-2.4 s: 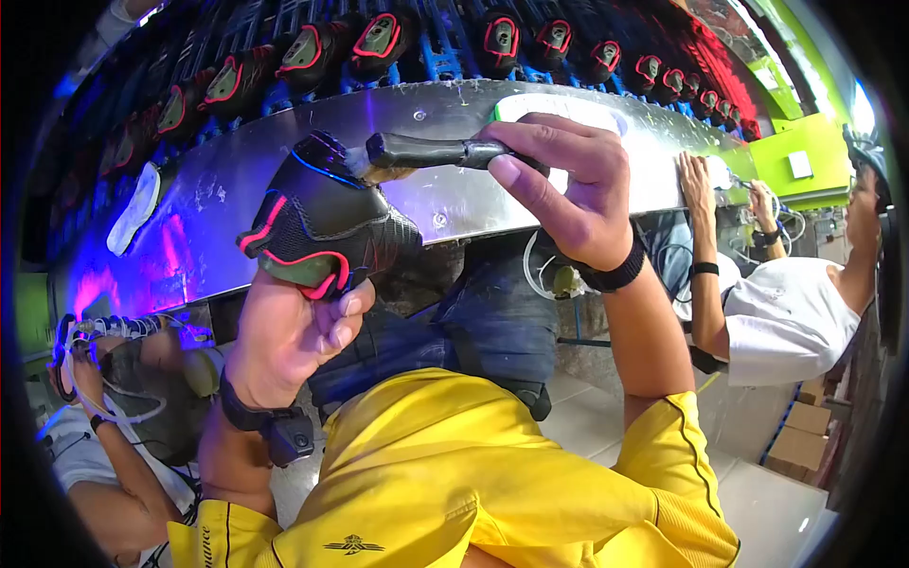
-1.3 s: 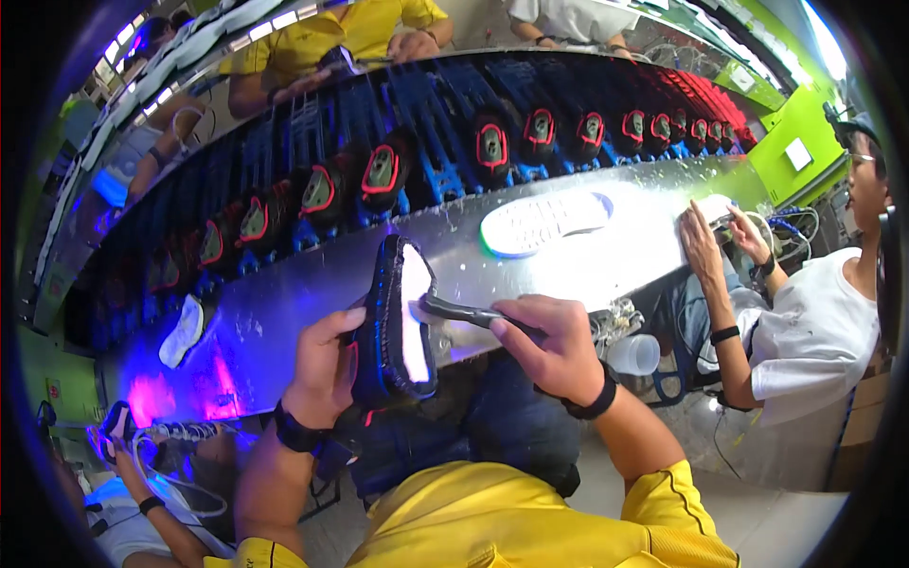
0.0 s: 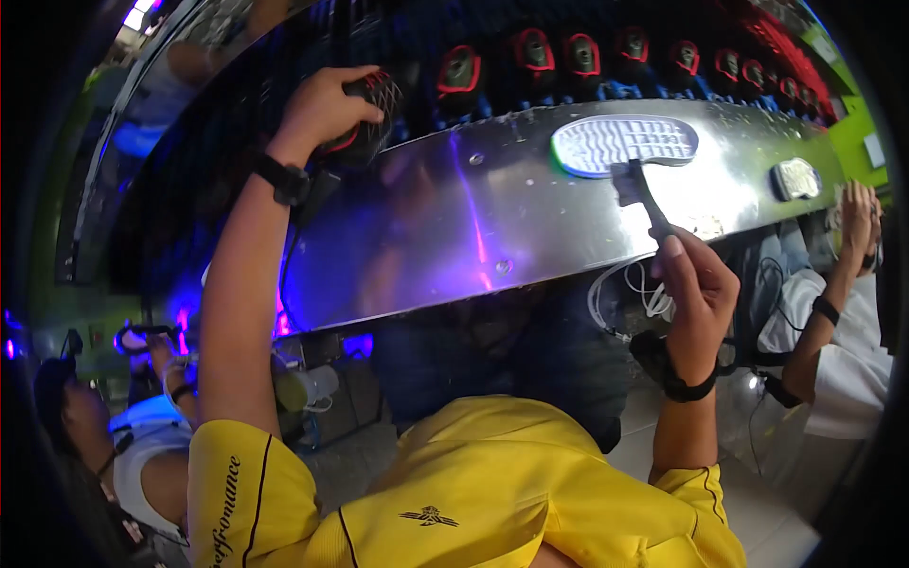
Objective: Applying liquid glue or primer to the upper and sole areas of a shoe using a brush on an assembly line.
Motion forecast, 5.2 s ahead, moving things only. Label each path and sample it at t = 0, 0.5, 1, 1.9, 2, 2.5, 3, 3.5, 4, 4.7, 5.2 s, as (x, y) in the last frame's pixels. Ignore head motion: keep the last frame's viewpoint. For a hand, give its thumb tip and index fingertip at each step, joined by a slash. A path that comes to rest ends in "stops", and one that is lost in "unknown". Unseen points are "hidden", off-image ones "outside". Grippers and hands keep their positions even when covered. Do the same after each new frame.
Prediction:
black-handled glue brush: (650, 206) (625, 234) (601, 229) (432, 255) (421, 253) (409, 284) (402, 305) (408, 338) (430, 296) (393, 237) (415, 249)
black shoe upper with red trim: (364, 114) (427, 272) (410, 299) (353, 317) (358, 322) (357, 329) (356, 327) (359, 316) (389, 274) (343, 212) (326, 219)
left hand: (374, 117)/(371, 75) (408, 324)/(411, 258) (370, 344)/(390, 260) (371, 330)/(325, 289) (370, 330)/(330, 299) (370, 335)/(325, 309) (371, 334)/(325, 306) (378, 322)/(327, 283) (374, 287)/(340, 238) (344, 255)/(325, 200) (340, 256)/(282, 193)
right hand: (667, 242)/(658, 227) (644, 272)/(631, 257) (623, 271)/(611, 256) (452, 274)/(456, 273) (435, 270)/(442, 270) (424, 300)/(427, 307) (424, 318)/(425, 321) (431, 358)/(428, 342) (464, 326)/(455, 297) (415, 256)/(411, 235) (432, 271)/(437, 253)

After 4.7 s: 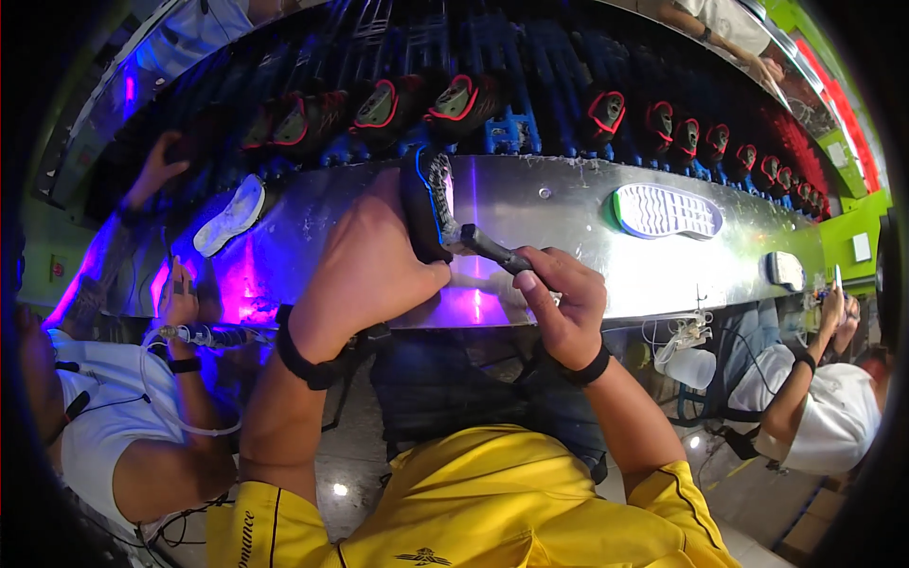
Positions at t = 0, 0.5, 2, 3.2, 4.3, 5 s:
black-handled glue brush: (494, 251) (499, 267) (541, 317) (568, 247) (578, 289) (644, 265)
black shoe upper with red trim: (428, 203) (392, 202) (425, 286) (454, 293) (543, 262) (592, 106)
left hand: (428, 255)/(419, 183) (409, 253)/(350, 156) (412, 253)/(404, 202) (422, 293)/(464, 328) (459, 244)/(524, 226) (585, 111)/(575, 93)
right hand: (518, 279)/(515, 254) (516, 295)/(520, 276) (583, 344)/(581, 319) (615, 275)/(612, 232) (607, 313)/(609, 292) (650, 293)/(647, 282)

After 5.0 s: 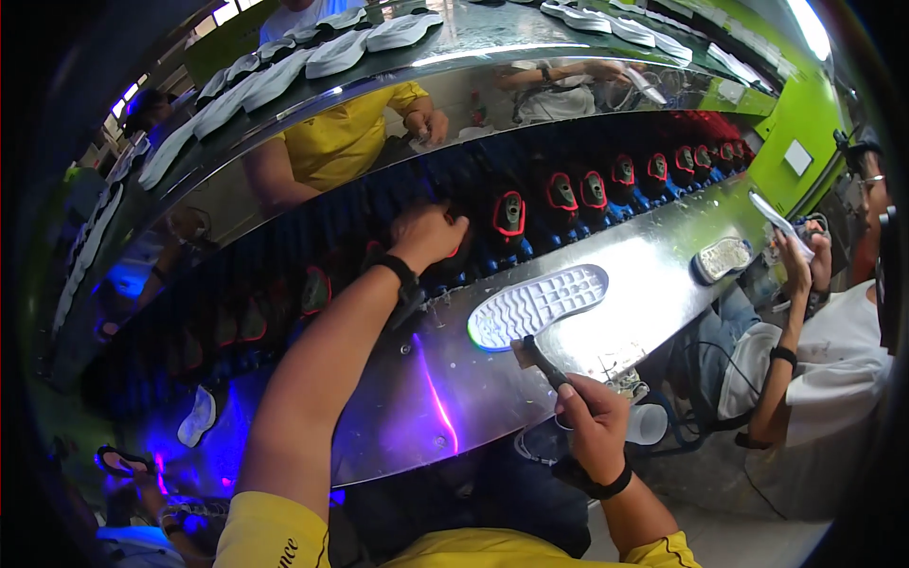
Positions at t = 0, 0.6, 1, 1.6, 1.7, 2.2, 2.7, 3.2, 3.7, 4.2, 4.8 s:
black-handled glue brush: (545, 368) (501, 399) (403, 433) (352, 454) (349, 462) (347, 487) (360, 520) (355, 485) (316, 433) (343, 441) (335, 454)
black shoe upper with red trim: (449, 230) (426, 262) stops
black shoe upper with red trim: (315, 291) (295, 326) (268, 431) (318, 505) (317, 506) (318, 506) (314, 499) (324, 459) (283, 416) (278, 403) (309, 465)
left hand: (459, 226)/(447, 209) (266, 305)/(275, 289) (300, 457)/(245, 416) (336, 512)/(290, 497) (334, 513)/(288, 498) (331, 511)/(286, 498) (329, 504)/(283, 480) (314, 475)/(277, 433) (294, 453)/(265, 404) (289, 447)/(248, 387) (297, 491)/(270, 428)
right hand: (558, 393)/(555, 381) (517, 424)/(512, 410) (424, 456)/(428, 440) (366, 466)/(379, 468) (368, 478)/(376, 480) (370, 499)/(377, 496) (383, 538)/(378, 524) (386, 505)/(374, 482) (338, 452)/(333, 433) (359, 455)/(361, 440) (354, 473)/(354, 458)

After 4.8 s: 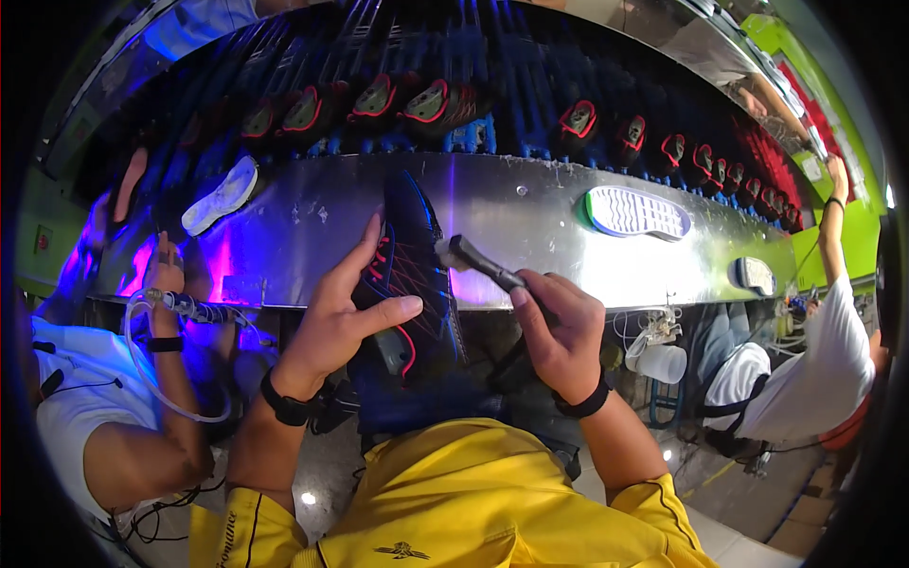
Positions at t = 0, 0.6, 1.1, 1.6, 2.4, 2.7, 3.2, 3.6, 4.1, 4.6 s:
black-handled glue brush: (490, 268) (497, 305) (528, 288) (553, 246) (556, 244) (551, 264) (557, 238) (623, 240) (611, 253) (592, 248)
black shoe upper with red trim: (412, 277) (408, 269) (430, 256) (454, 259) (450, 276) (453, 279) (490, 270) (577, 132) (558, 105) (550, 115)
black shoe upper with red trim: (375, 99) (375, 99) (375, 99) (375, 99) (375, 99) (375, 99) (375, 99) (375, 99) (398, 92) (420, 87)
left hand: (414, 305)/(377, 219) (406, 279)/(387, 203) (400, 221)/(406, 201) (410, 240)/(430, 249) (424, 283)/(464, 318) (420, 279)/(469, 319) (420, 248)/(476, 260) (539, 137)/(534, 108) (532, 100)/(530, 81) (391, 91)/(396, 82)
right hand: (512, 296)/(512, 279) (530, 327)/(526, 310) (570, 315)/(569, 291) (602, 267)/(602, 239) (584, 264)/(581, 233) (579, 280)/(575, 254) (575, 266)/(573, 256) (628, 266)/(625, 258) (618, 275)/(614, 268) (603, 275)/(596, 268)

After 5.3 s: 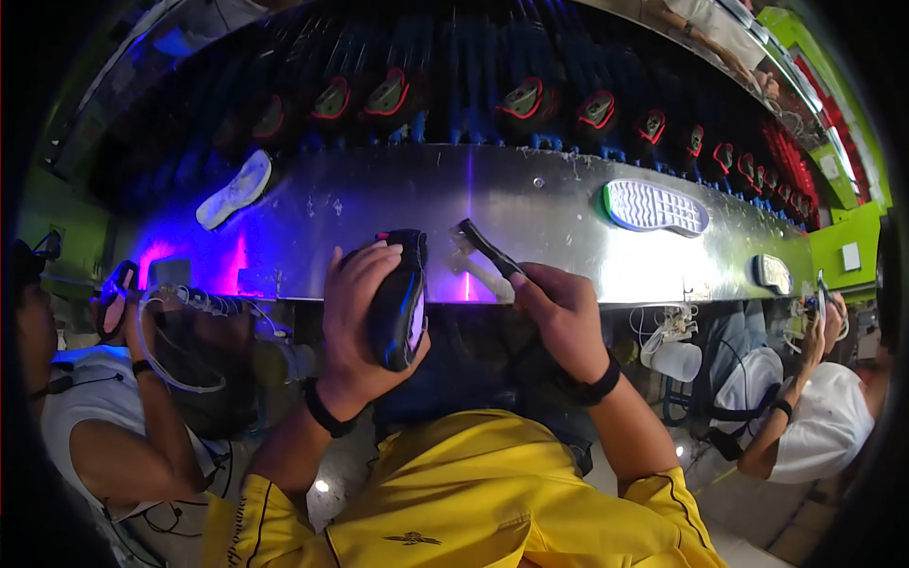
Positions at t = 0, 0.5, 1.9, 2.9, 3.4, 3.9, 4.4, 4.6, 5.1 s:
black-handled glue brush: (491, 253) (453, 279) (498, 332) (453, 227) (463, 250) (482, 245) (485, 280) (496, 295) (529, 233)
black shoe upper with red trim: (398, 300) (391, 319) (427, 294) (390, 176) (372, 199) (403, 254) (394, 254) (395, 246) (428, 233)
left hand: (412, 317)/(393, 255) (410, 335)/(384, 297) (434, 302)/(417, 239) (399, 234)/(386, 169) (375, 237)/(350, 171) (403, 292)/(386, 209) (385, 258)/(385, 203) (386, 237)/(392, 192) (392, 203)/(415, 223)
right hand: (515, 277)/(510, 278) (474, 297)/(471, 301) (520, 362)/(514, 342) (471, 250)/(468, 232) (480, 273)/(481, 263) (507, 271)/(508, 257) (518, 300)/(514, 286) (534, 311)/(530, 296) (580, 254)/(578, 224)

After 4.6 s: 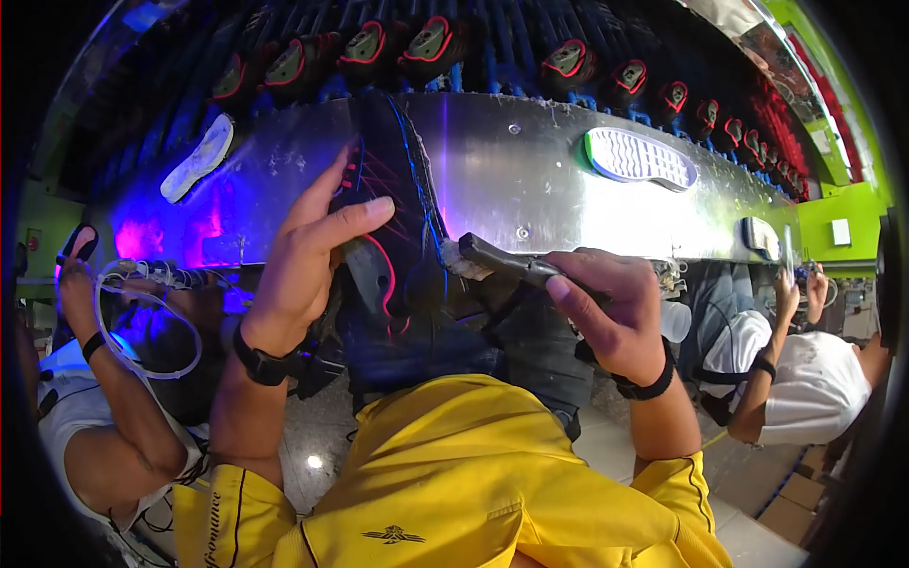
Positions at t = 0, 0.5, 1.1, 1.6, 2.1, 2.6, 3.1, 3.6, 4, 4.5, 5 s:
black-handled glue brush: (508, 266) (552, 203) (559, 170) (561, 190) (546, 200) (625, 181) (615, 198) (593, 197) (576, 198) (583, 212) (550, 197)
black shoe upper with red trim: (398, 220) (440, 203) (441, 193) (449, 210) (477, 241) (566, 64) (548, 35) (538, 40) stops
black shoe upper with red trim: (365, 45) (365, 45) (365, 45) (365, 45) (365, 45) (365, 45) (374, 50) (380, 53) (303, 81) (369, 179) (372, 255)
left hand: (382, 204)/(382, 145) (386, 162)/(412, 182) (396, 199)/(449, 218) (429, 226)/(470, 243) (405, 210)/(469, 223) (535, 62)/(512, 38) (527, 32)/(519, 18) (396, 52)/(384, 34) (271, 73)/(287, 62) (354, 213)/(360, 158) (344, 281)/(365, 208)
right hand: (550, 286)/(544, 268) (608, 232)/(607, 199) (610, 196)/(610, 160) (597, 213)/(593, 180) (570, 218)/(565, 206) (633, 210)/(627, 203) (620, 223)/(617, 216) (602, 225)/(598, 215) (587, 238)/(580, 225) (590, 250)/(581, 234) (565, 231)/(543, 225)

